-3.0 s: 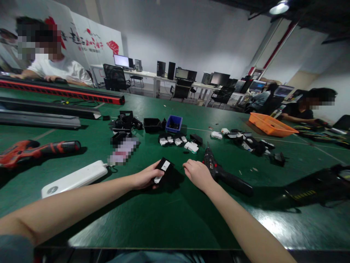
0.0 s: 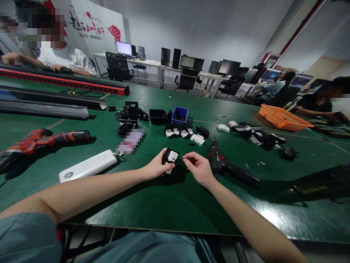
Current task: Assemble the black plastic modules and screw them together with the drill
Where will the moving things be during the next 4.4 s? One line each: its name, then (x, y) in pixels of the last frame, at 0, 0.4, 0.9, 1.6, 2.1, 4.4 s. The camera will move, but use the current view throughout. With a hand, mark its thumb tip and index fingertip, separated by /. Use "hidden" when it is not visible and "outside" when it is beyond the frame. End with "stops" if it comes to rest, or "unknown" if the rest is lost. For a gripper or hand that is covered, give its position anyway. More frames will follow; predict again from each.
black module with white insert: (171, 159) (173, 162) (173, 162) (171, 159) (168, 155) (159, 140)
left hand: (176, 165)/(174, 153) (174, 173)/(176, 153) (175, 172)/(176, 152) (175, 166)/(174, 154) (173, 158)/(171, 152) (165, 145)/(159, 135)
right hand: (184, 160)/(183, 159) (175, 172)/(174, 171) (173, 170)/(176, 169) (182, 161)/(185, 164) (224, 169)/(222, 159) unknown

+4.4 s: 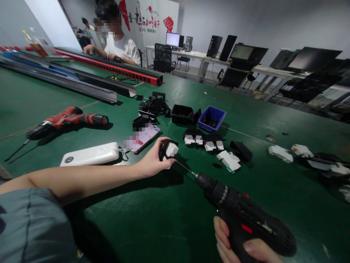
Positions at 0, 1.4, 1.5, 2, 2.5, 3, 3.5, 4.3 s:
black module with white insert: (169, 150) (169, 152) (170, 153) (170, 154) (170, 155) (170, 155) (173, 154) (173, 142)
black cordless drill: hidden (244, 225) (244, 225) (243, 225) (244, 225) (246, 228) outside outside
left hand: (174, 159)/(171, 141) (174, 163)/(173, 143) (174, 164)/(173, 143) (175, 166)/(174, 144) (175, 166)/(174, 144) (175, 166)/(175, 144) (172, 164)/(177, 142) (176, 150)/(181, 130)

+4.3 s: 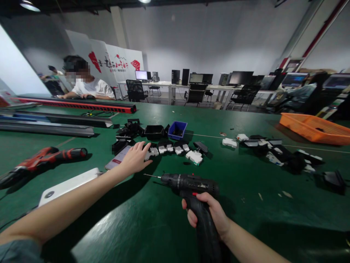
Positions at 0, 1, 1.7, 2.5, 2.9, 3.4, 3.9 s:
black cordless drill: (192, 191) (210, 171) (212, 179) stops
black plastic housing: (201, 148) (201, 148) (201, 148) (157, 178) (151, 174) (142, 166) (144, 170)
white breaker with green switch: (194, 156) (194, 156) (194, 156) (194, 156) (194, 156) (191, 157) (153, 174)
left hand: (151, 159)/(151, 143) (148, 202)/(149, 204) (147, 203)/(149, 204) (147, 179)/(150, 168) (143, 169)/(147, 168) (134, 161)/(136, 167) (138, 163)/(138, 169)
right hand: (197, 193)/(184, 206) (224, 176)/(222, 161) (205, 150)/(211, 147) (157, 189)/(154, 176) (169, 175)/(169, 162) (190, 163)/(194, 157) (159, 182)/(157, 172)

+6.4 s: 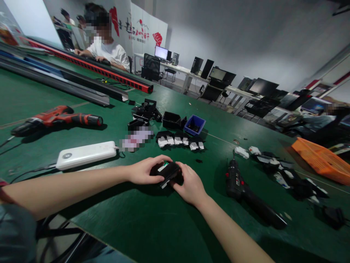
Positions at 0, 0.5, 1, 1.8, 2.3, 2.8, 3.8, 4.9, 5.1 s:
black plastic housing: (168, 174) (169, 173) (162, 154) (160, 152) (162, 154) (162, 154) (163, 154) (166, 165) (166, 165)
white breaker with green switch: (164, 172) (171, 177) (160, 149) (160, 147) (161, 149) (162, 149) (162, 149) (169, 167) (169, 167)
small black clip: (199, 161) (199, 161) (199, 161) (199, 162) (199, 161) (206, 157) (207, 154) (170, 170) (169, 170)
left hand: (164, 180)/(172, 162) (165, 181)/(173, 166) (157, 147)/(168, 153) (157, 145)/(166, 149) (158, 148)/(167, 152) (159, 148)/(167, 152) (159, 148)/(166, 152) (168, 178)/(171, 154) (168, 178)/(171, 154)
right hand: (173, 181)/(175, 164) (170, 184)/(179, 176) (196, 164)/(197, 156) (198, 162)/(197, 159) (198, 161)/(197, 160) (211, 155)/(205, 158) (208, 155)/(206, 153) (170, 172)/(175, 169) (169, 172)/(173, 171)

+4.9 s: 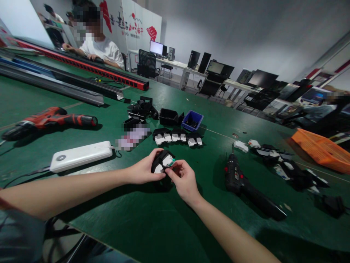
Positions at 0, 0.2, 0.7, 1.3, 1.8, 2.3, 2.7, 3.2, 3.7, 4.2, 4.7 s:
black plastic housing: (162, 162) (162, 162) (162, 161) (157, 152) (157, 152) (159, 154) (158, 154) (160, 155) (161, 157) (161, 158) (159, 155)
white breaker with green switch: (165, 164) (165, 164) (164, 165) (155, 149) (155, 149) (156, 151) (157, 153) (161, 158) (162, 160) (162, 162) (161, 157)
left hand: (165, 176)/(167, 151) (165, 176)/(167, 152) (164, 175)/(168, 153) (158, 153)/(160, 147) (157, 151)/(160, 148) (159, 154)/(161, 148) (159, 157)/(161, 148) (164, 164)/(164, 149) (164, 169)/(165, 150) (164, 171)/(166, 152) (163, 165)/(163, 148)
right hand: (167, 170)/(172, 167) (166, 170)/(170, 169) (164, 172)/(168, 175) (197, 161)/(201, 157) (194, 160)/(193, 159) (190, 162)/(187, 159) (187, 162)/(183, 161) (166, 169)/(169, 164) (165, 169)/(167, 169) (165, 170)/(166, 173) (185, 161)/(181, 159)

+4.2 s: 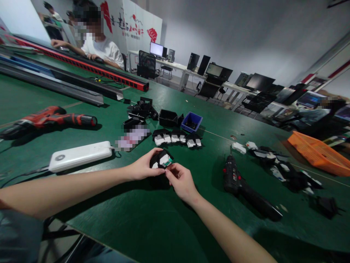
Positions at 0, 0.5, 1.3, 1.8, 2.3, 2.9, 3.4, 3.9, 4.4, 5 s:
black plastic housing: (161, 159) (159, 156) (160, 156) (161, 156) (162, 160) (164, 164) stops
white breaker with green switch: (162, 162) (160, 158) (162, 159) (163, 161) (165, 166) (166, 170) stops
left hand: (164, 171)/(165, 152) (163, 166)/(163, 149) (164, 167)/(163, 149) (163, 169)/(164, 149) (165, 172)/(166, 152) (163, 178)/(170, 156) stops
right hand: (165, 171)/(165, 173) (184, 161)/(180, 159) (178, 164)/(175, 163) (168, 174)/(165, 173) (166, 172)/(169, 177) (164, 177)/(167, 181) stops

